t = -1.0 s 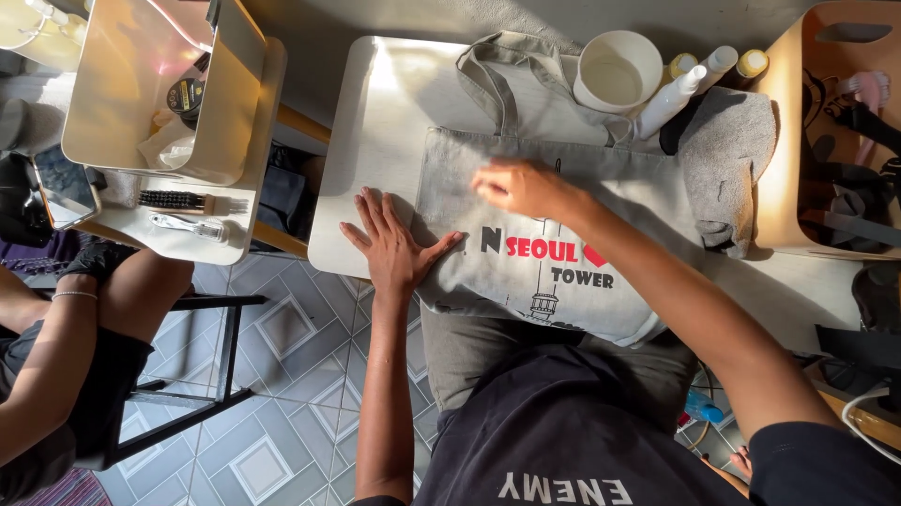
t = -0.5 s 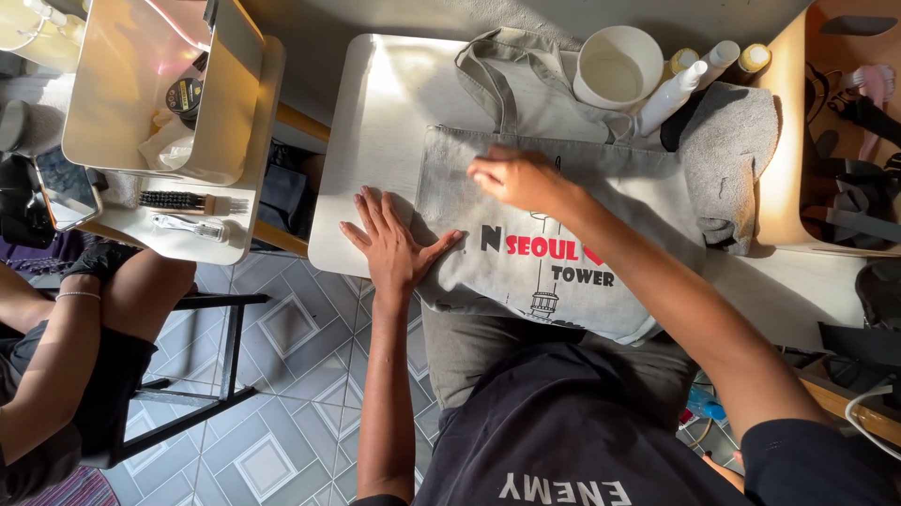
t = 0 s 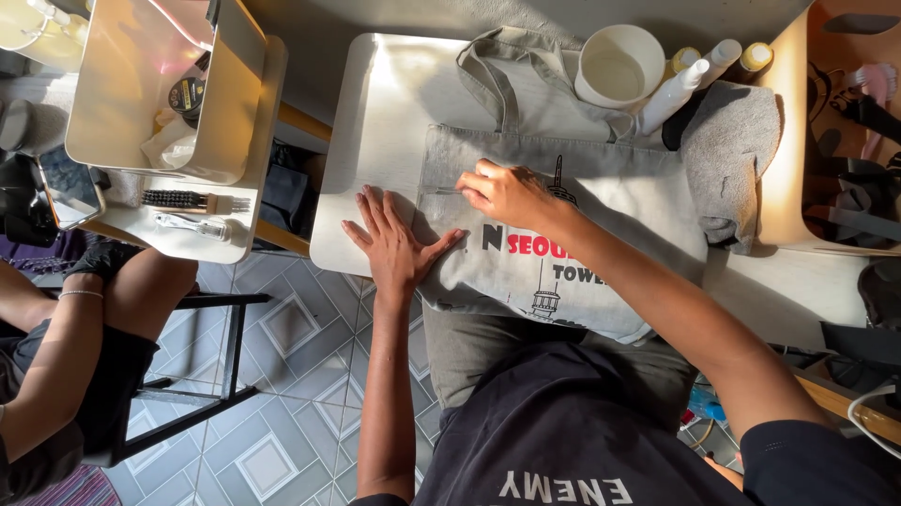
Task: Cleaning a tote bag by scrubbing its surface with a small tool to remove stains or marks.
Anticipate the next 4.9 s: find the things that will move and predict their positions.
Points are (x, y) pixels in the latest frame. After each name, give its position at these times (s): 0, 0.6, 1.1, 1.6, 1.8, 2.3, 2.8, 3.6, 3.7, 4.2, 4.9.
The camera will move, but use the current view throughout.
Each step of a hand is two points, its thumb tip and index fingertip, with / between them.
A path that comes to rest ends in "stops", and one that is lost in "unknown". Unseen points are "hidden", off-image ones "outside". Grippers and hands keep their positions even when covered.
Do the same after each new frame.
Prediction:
small white scrubbing brush: (462, 191) (468, 217) (481, 196) (500, 173) (488, 212) (508, 181) (504, 192) (506, 197) (510, 172) (506, 189) (519, 169)
right hand: (464, 196)/(463, 192) (480, 214)/(476, 209) (487, 202)/(479, 193) (502, 183)/(497, 174) (494, 209)/(488, 202) (508, 192)/(507, 185) (510, 197)/(505, 187) (511, 200)/(509, 195) (513, 186)/(513, 180) (512, 196)/(511, 191) (526, 182)/(525, 176)

